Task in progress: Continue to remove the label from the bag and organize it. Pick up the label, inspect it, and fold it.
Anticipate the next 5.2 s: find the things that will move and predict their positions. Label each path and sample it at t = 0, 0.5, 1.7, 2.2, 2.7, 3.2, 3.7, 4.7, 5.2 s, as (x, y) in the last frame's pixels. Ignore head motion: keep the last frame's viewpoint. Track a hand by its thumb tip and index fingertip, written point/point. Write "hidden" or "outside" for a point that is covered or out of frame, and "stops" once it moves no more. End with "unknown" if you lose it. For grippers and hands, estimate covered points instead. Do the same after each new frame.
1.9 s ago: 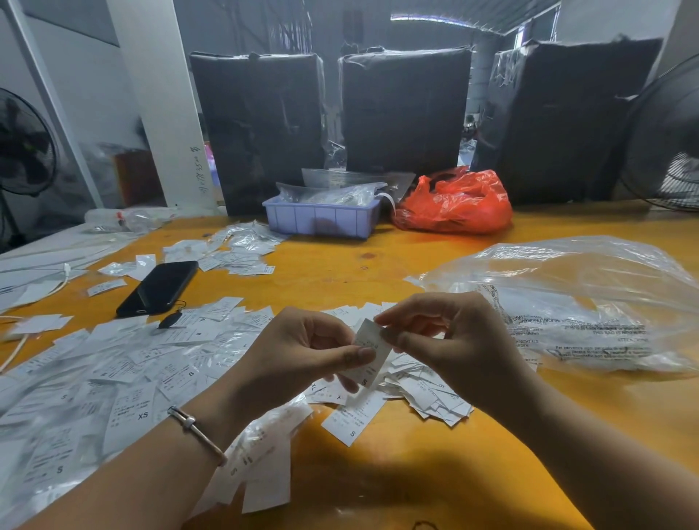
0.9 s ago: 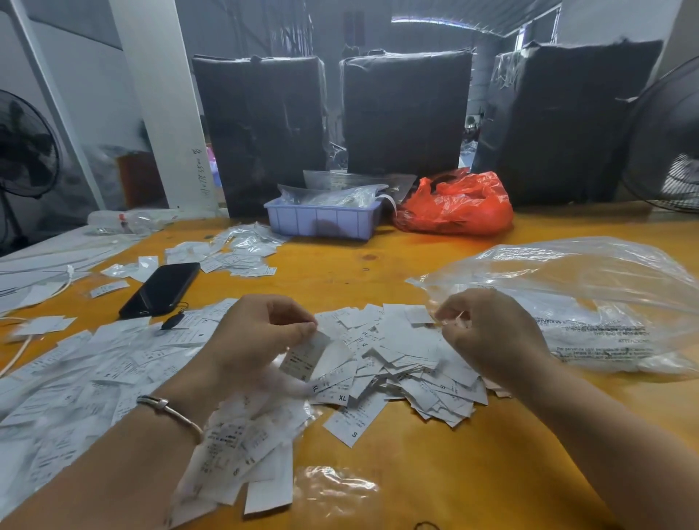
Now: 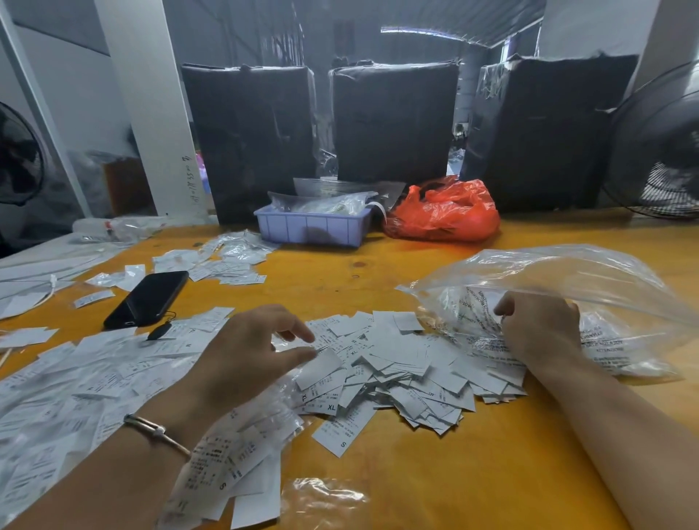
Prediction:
white size label: hidden hidden hidden hidden hidden (398, 323) (390, 314) (382, 320) (384, 319)
small clear plastic sleeve: hidden hidden (362, 368) (339, 359) (335, 352) (340, 347) (348, 362) (353, 373) (354, 373)
left hand: (316, 350)/(314, 339) (327, 355)/(325, 347) (353, 372)/(359, 352) (345, 349)/(336, 350) (341, 341)/(341, 342) (343, 353)/(348, 347) (350, 351)/(340, 359) (361, 373)/(345, 364) (361, 370)/(345, 364)
right hand: (514, 316)/(494, 312) (513, 307)/(492, 304) (371, 343)/(370, 345) (424, 322)/(415, 310) (394, 360)/(394, 348) (415, 327)/(414, 327) (400, 325)/(407, 311) (389, 314)/(389, 316) (392, 314)/(392, 316)

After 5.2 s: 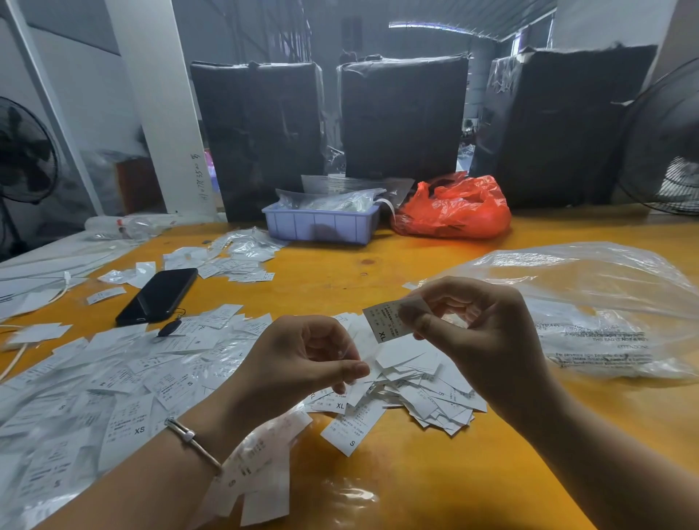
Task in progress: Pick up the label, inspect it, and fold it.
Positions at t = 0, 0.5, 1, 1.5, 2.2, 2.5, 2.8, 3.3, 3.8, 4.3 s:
white size label: (394, 318) (385, 337) (375, 337) (371, 337) (361, 352) (345, 378) (317, 354) hidden hidden hidden
small clear plastic sleeve: (364, 372) (365, 373) (362, 371) (361, 371) (357, 368) (345, 378) (317, 356) hidden hidden hidden
left hand: (371, 369)/(354, 362) (370, 371)/(357, 364) (366, 352)/(361, 359) (367, 350)/(362, 360) (369, 354)/(365, 357) (367, 358)/(365, 358) (336, 333)/(338, 329) (259, 341)/(263, 355) (284, 333)/(297, 327) (375, 352)/(372, 314)
right hand: (402, 312)/(403, 315) (394, 326)/(391, 328) (398, 323)/(388, 311) (394, 324)/(392, 309) (388, 339)/(378, 326) (370, 347)/(363, 349) (424, 316)/(420, 321) (515, 315)/(515, 305) (528, 303)/(522, 316) (399, 348)/(383, 335)

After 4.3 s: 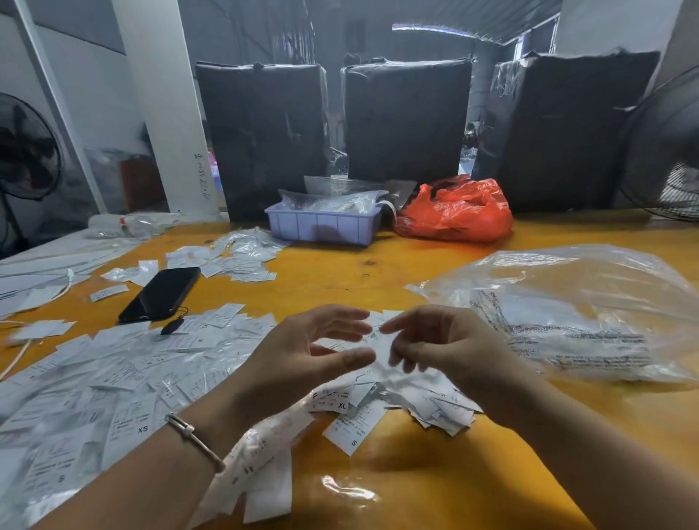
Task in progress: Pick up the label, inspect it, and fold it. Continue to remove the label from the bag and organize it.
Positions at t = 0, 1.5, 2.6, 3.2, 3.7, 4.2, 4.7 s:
white size label: hidden (418, 320) (412, 304) (408, 305) (413, 311) (402, 327) (391, 343)
small clear plastic sleeve: (381, 350) (347, 346) (360, 349) (368, 357) (367, 364) stops
left hand: (378, 353)/(375, 315) (353, 351)/(360, 330) (364, 351)/(354, 337) (369, 354)/(354, 347) (370, 354)/(347, 344) (372, 356)/(350, 344) (378, 354)/(353, 346)
right hand: (401, 349)/(385, 336) (432, 321)/(420, 311) (417, 312)/(419, 300) (407, 315)/(416, 308) (412, 320)/(419, 313) (398, 334)/(415, 329) (394, 344)/(405, 339)

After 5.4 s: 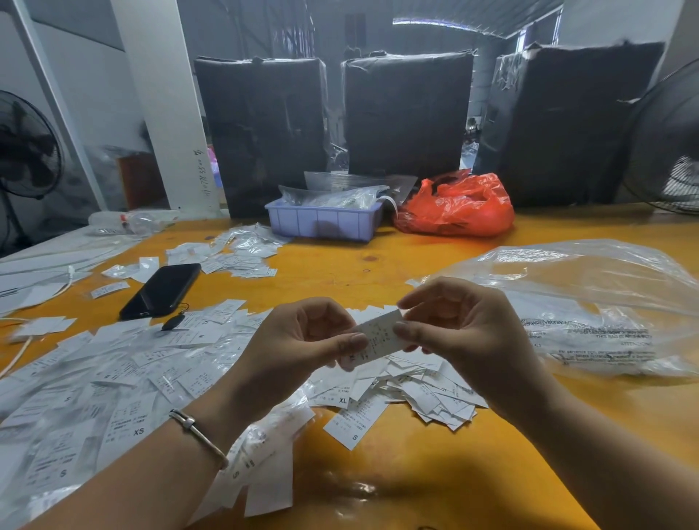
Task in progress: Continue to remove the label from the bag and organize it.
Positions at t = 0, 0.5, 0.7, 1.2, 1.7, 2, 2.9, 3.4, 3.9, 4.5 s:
white size label: (372, 339) (353, 375) (352, 381) (288, 359) hidden hidden hidden hidden hidden hidden
white size label: hidden hidden hidden hidden hidden hidden (408, 358) (396, 322) (371, 337) (381, 357)
small clear plastic sleeve: (363, 356) (353, 375) (352, 381) (288, 361) hidden hidden hidden hidden hidden hidden
small clear plastic sleeve: hidden hidden hidden hidden hidden (404, 331) (356, 338) (365, 351) (367, 369) (372, 374)
left hand: (366, 342)/(354, 339) (372, 359)/(363, 336) (373, 361)/(367, 336) (285, 327)/(308, 332) (273, 327)/(295, 340) (341, 329)/(352, 320) (353, 335)/(343, 339) (363, 338)/(360, 340) (370, 353)/(371, 353) (376, 368)/(373, 365)
right hand: (395, 329)/(399, 314) (376, 349)/(372, 344) (379, 339)/(375, 340) (530, 315)/(515, 311) (531, 302)/(522, 315) (420, 324)/(415, 330) (412, 357)/(417, 361) (405, 327)/(404, 320) (377, 330)/(376, 349) (391, 317)/(383, 332)

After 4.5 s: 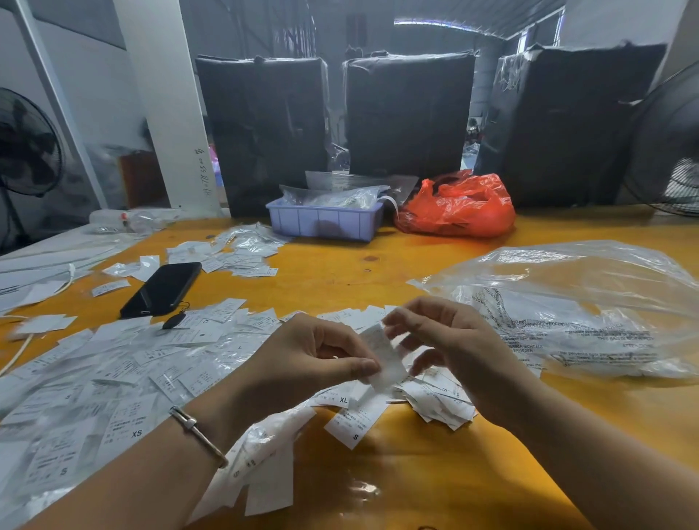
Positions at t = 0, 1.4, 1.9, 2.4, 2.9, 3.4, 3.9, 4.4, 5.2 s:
white size label: (382, 356) (398, 291) (398, 332) (423, 320) (398, 355) (409, 298) (396, 312) (400, 329) (364, 359)
small clear plastic sleeve: (374, 374) (375, 353) (369, 362) (374, 347) (374, 366) (370, 357) (377, 365) (372, 367) (362, 365)
left hand: (377, 368)/(375, 365) (371, 354)/(367, 346) (367, 348)/(366, 344) (364, 335)/(368, 333) (377, 357)/(371, 355) (373, 358)/(369, 347) (378, 360)/(375, 351) (375, 355)/(373, 351) (369, 350)/(373, 351)
right hand: (393, 317)/(385, 331) (418, 299)/(411, 302) (410, 331)/(412, 337) (420, 315)/(406, 273) (379, 351)/(386, 361) (404, 307)/(411, 243) (396, 314)/(391, 275) (403, 324)/(393, 317) (384, 343)/(378, 337)

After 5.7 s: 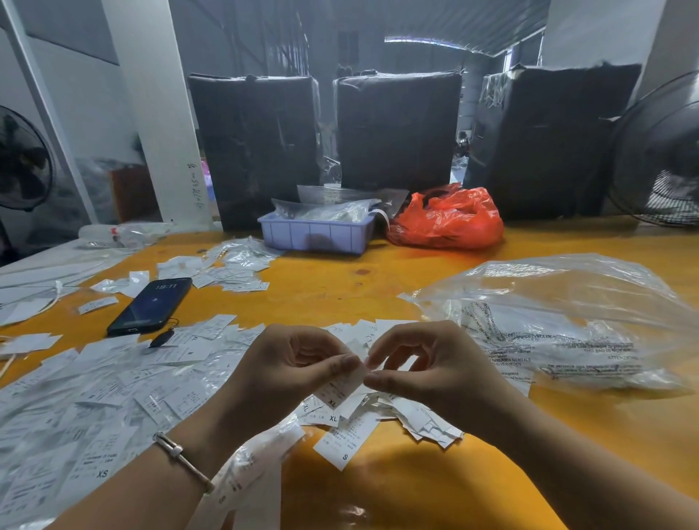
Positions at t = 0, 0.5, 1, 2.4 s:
white size label: (341, 384) (358, 395) (372, 393) hidden
small clear plastic sleeve: (343, 386) (358, 395) (372, 393) hidden
left hand: (356, 362)/(360, 366) (360, 369)/(362, 353) (359, 360)/(348, 365) (235, 351)/(241, 360)
right hand: (361, 381)/(367, 372) (364, 367)/(375, 375) (372, 353)/(370, 327) (410, 342)/(402, 335)

